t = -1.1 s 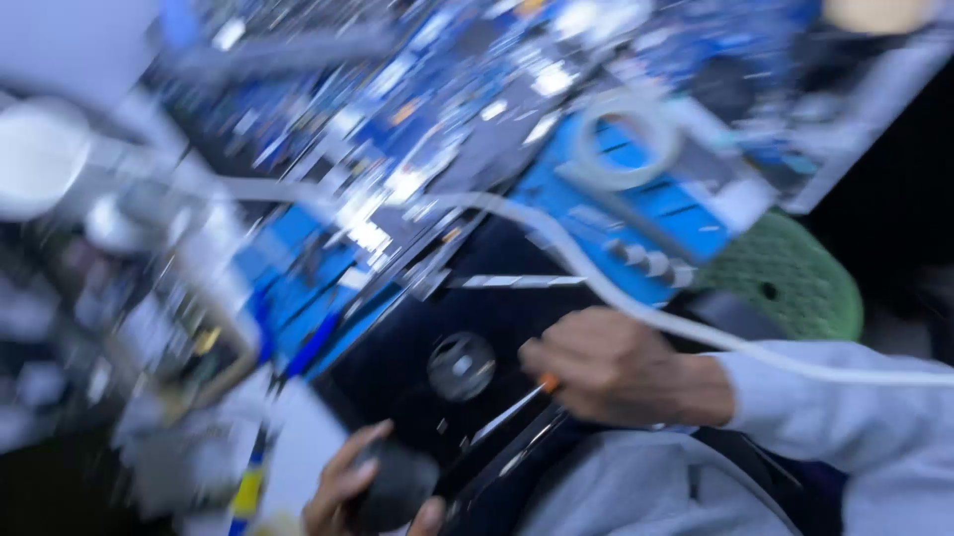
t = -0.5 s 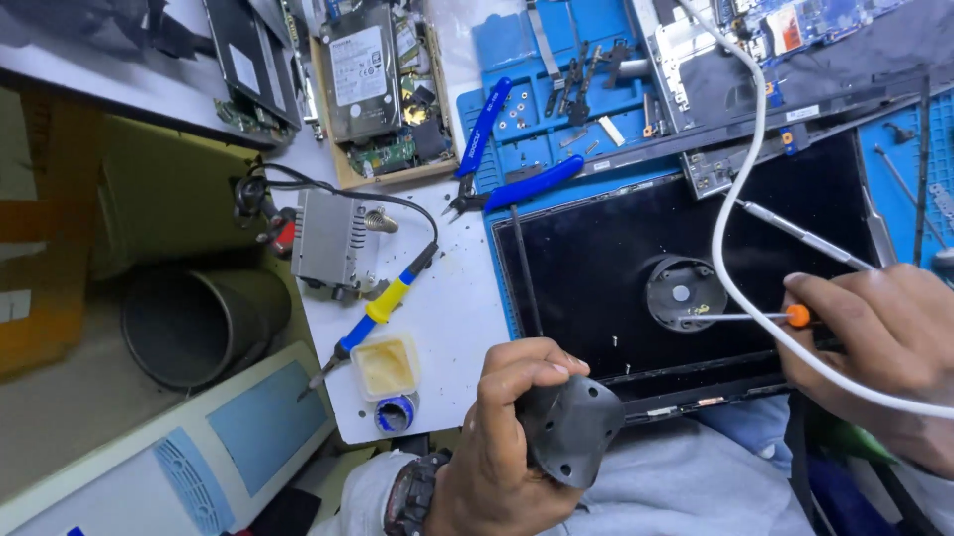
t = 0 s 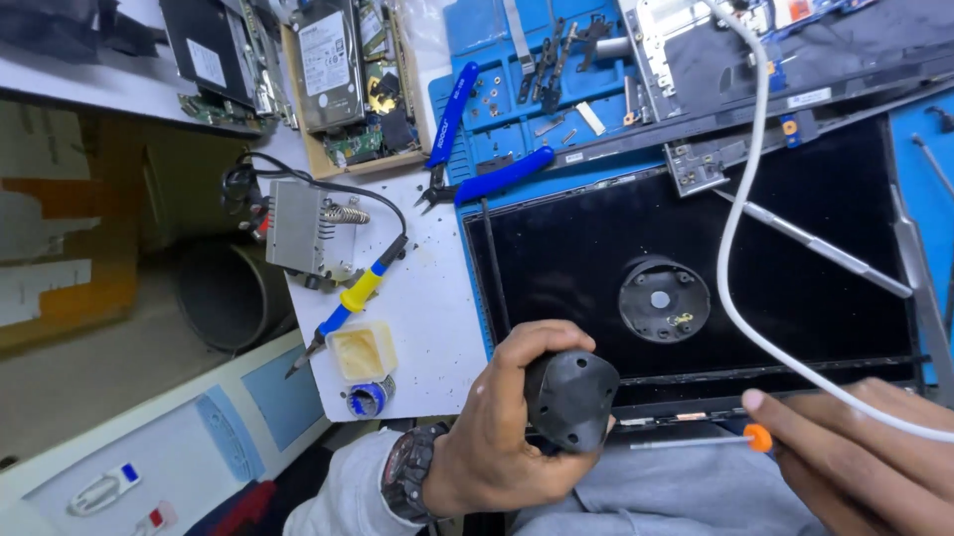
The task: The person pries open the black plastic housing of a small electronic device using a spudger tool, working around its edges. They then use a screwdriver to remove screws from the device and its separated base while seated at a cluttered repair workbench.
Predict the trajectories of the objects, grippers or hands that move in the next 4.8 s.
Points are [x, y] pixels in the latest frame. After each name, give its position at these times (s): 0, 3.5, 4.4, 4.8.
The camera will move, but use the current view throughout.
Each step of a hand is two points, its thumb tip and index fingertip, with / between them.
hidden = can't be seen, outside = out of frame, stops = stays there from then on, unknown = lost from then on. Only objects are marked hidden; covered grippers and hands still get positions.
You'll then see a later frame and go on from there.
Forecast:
black plastic device housing: [569, 399] [610, 388] [588, 439] [579, 440]
orange and black screwdriver: [757, 438] [717, 503] [702, 460] [704, 461]
left hand: [611, 426]/[572, 341] [660, 406]/[647, 329] [598, 506]/[626, 374] [586, 509]/[621, 363]
right hand: [768, 430]/[737, 393] outside/[758, 490] [728, 479]/[714, 457] [723, 502]/[717, 434]

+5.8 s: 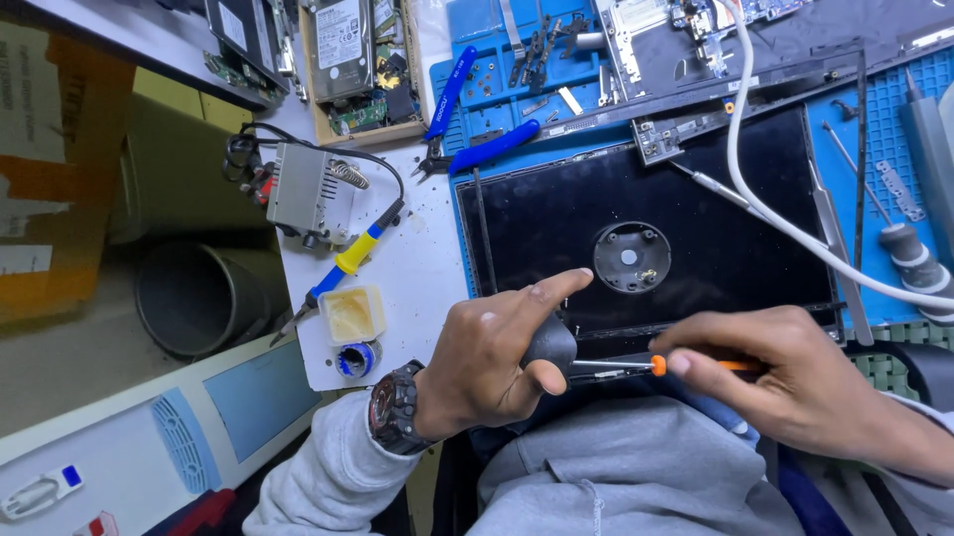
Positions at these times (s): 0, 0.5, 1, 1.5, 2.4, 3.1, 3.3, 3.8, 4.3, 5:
black plastic device housing: [552, 345] [553, 339] [550, 331] [553, 334] [545, 330] [501, 305] [517, 306] [528, 301] [505, 336] [553, 327]
orange and black screwdriver: [659, 365] [659, 359] [657, 358] [658, 361] [651, 357] [673, 329] [672, 330] [691, 323] [695, 337] [698, 354]
left hand: [554, 382]/[582, 276] [563, 375]/[586, 273] [562, 364]/[577, 266] [563, 370]/[578, 268] [555, 366]/[568, 265] [544, 300]/[540, 293] [577, 310]/[545, 306] [573, 296]/[566, 300] [421, 277]/[542, 301] [575, 374]/[582, 279]
right hand: [673, 363]/[650, 359] [672, 354]/[678, 382] [669, 374]/[673, 352] [665, 385]/[653, 356] [672, 384]/[651, 338] [693, 346]/[677, 324] [691, 345]/[676, 326] [711, 342]/[689, 319] [713, 360]/[694, 329] [736, 383]/[711, 343]

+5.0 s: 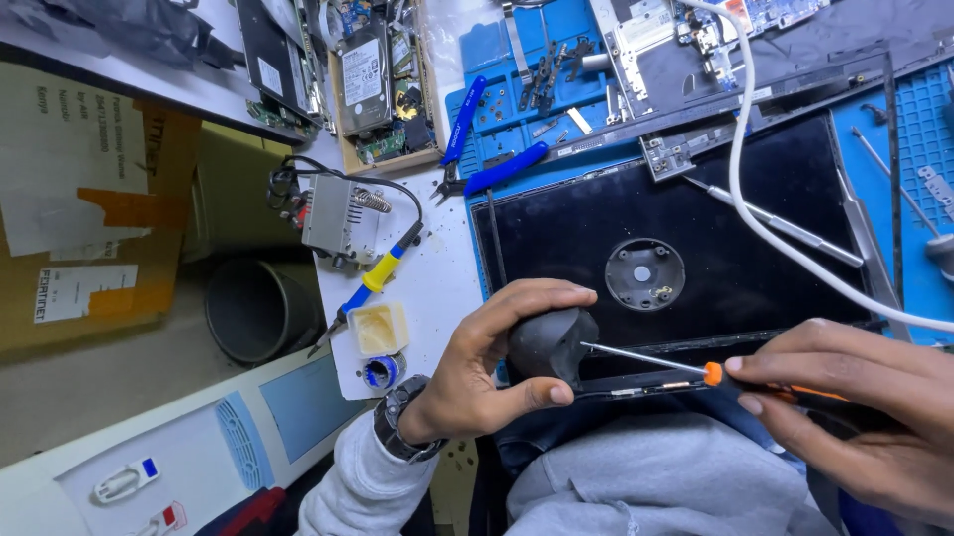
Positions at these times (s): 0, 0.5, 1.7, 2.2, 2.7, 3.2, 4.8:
black plastic device housing: [552, 345] [563, 356] [572, 376] [583, 378] [558, 373] [550, 355] [536, 388]
orange and black screwdriver: [713, 374] [696, 377] [710, 400] [713, 397] [701, 395] [712, 403] hidden
left hand: [573, 392]/[581, 299] [594, 395]/[602, 314] [605, 408]/[612, 326] [616, 410]/[618, 330] [599, 401]/[596, 320] [580, 391]/[576, 311] [504, 419]/[562, 372]
right hand: [753, 406]/[725, 363] [721, 402]/[702, 370] [740, 414]/[706, 385] [715, 404]/[689, 382] [692, 421]/[689, 371] [709, 419]/[705, 380] unknown

